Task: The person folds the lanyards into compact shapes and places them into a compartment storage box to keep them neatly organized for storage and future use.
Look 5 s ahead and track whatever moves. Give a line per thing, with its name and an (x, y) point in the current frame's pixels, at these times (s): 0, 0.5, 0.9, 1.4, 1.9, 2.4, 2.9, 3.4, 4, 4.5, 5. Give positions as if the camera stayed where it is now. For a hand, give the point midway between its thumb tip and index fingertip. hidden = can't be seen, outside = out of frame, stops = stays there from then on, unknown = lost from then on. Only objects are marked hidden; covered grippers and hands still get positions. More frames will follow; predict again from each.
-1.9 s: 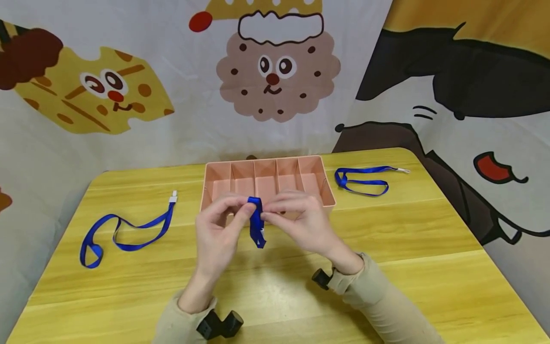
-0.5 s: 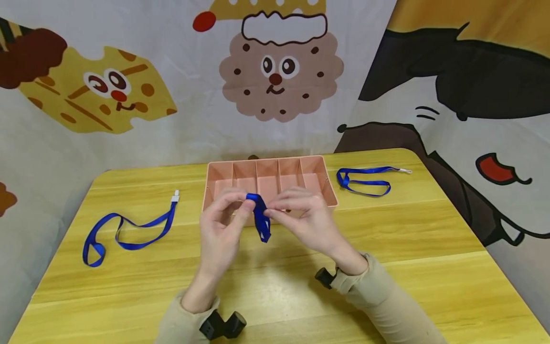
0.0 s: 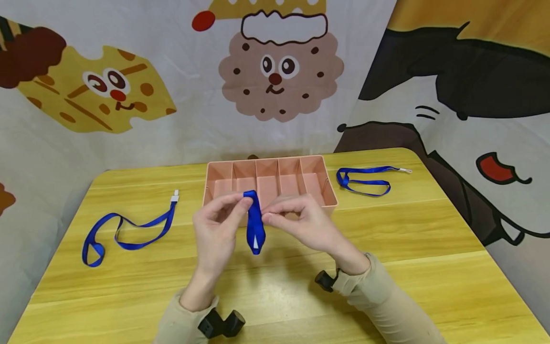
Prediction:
blue lanyard with white clip: (254, 222) (253, 224) (264, 212) (275, 203) (272, 204) (277, 204) (274, 204) (274, 203) (276, 204) (275, 207) (273, 209)
left hand: (252, 200) (256, 201) (258, 197) (269, 206) (270, 206) (273, 208) (272, 208) (273, 207) (274, 209) (272, 207) (271, 206)
right hand: (262, 219) (259, 224) (268, 212) (277, 202) (275, 201) (278, 200) (277, 200) (277, 196) stops

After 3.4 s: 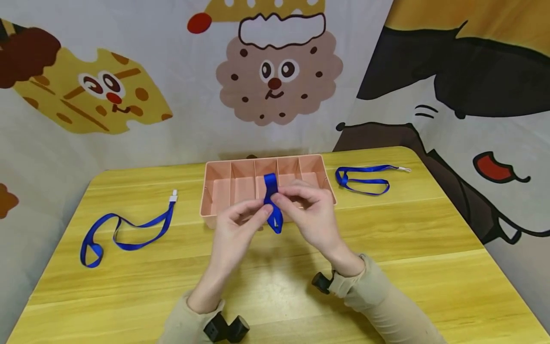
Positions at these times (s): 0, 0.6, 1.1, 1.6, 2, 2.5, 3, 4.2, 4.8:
blue lanyard with white clip: (272, 204) (273, 204) (273, 207) (270, 210) (269, 215) (267, 217) (267, 215) (264, 200) (264, 200)
left hand: (271, 207) (272, 209) (270, 207) (269, 206) (267, 206) (266, 206) (264, 205) (261, 194) (261, 195)

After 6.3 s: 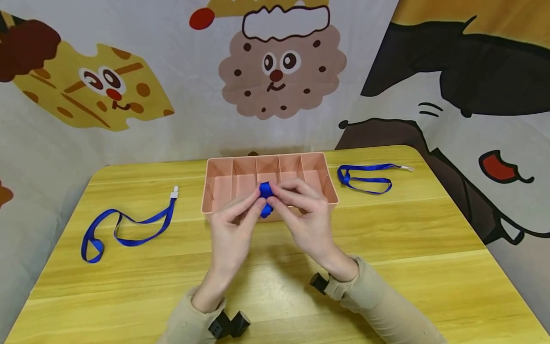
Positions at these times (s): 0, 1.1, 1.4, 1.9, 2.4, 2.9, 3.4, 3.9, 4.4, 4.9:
blue lanyard with white clip: (266, 199) (236, 194) (220, 193) (209, 193) (206, 188) (203, 175) (196, 160) (208, 157) (216, 162) (221, 177)
left hand: (262, 196) (232, 190) (217, 187) (206, 187) (203, 179) (201, 167) (197, 152) (212, 151) (220, 158) (225, 172)
right hand: (271, 193) (320, 174) (332, 176) (331, 179) stops

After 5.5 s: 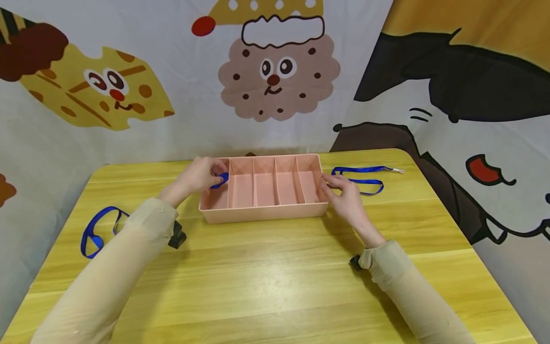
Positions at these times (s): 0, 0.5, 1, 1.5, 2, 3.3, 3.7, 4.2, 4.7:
blue lanyard with white clip: (220, 180) (219, 184) (220, 183) (221, 185) (220, 187) (219, 192) stops
left hand: (225, 177) (225, 181) (225, 181) (225, 182) (225, 181) (162, 202) (122, 214) (91, 220) (83, 221)
right hand: (324, 181) (325, 181) (324, 182) (324, 182) (321, 188) (236, 217) (192, 240) (161, 238) (152, 224)

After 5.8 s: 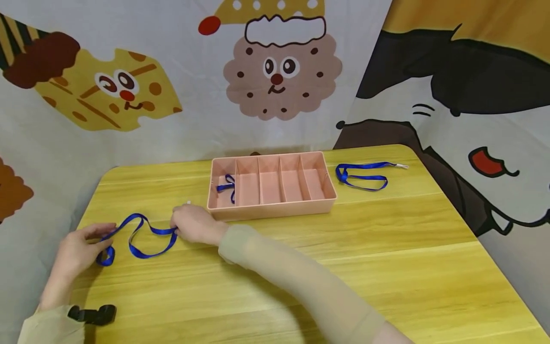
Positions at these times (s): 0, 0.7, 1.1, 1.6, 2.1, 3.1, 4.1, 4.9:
blue lanyard with white clip: (140, 235) (171, 248) (210, 248) (254, 240) (270, 238) (268, 238) (274, 222) (283, 217)
left hand: (111, 233) (148, 242) (182, 241) (221, 235) (236, 234) (220, 235) (199, 229) (218, 238)
right hand: (174, 234) (210, 255) (251, 253) (299, 241) (323, 233) (336, 233) (348, 213) (350, 199)

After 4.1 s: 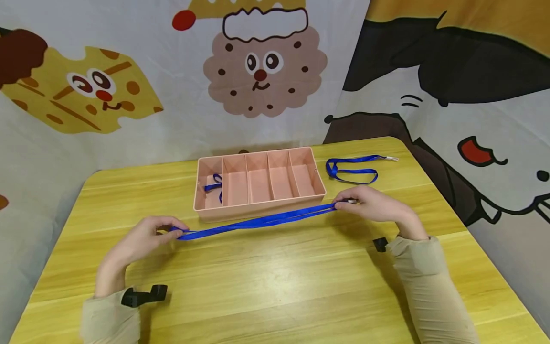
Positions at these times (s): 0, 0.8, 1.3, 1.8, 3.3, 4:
blue lanyard with white clip: (259, 223) (268, 217) (277, 219) (283, 206) (276, 203) (268, 198)
left hand: (185, 232) (206, 239) (235, 242) (284, 205) (265, 214) (254, 210)
right hand: (337, 210) (338, 196) (319, 197) (302, 197) (332, 176) (345, 161)

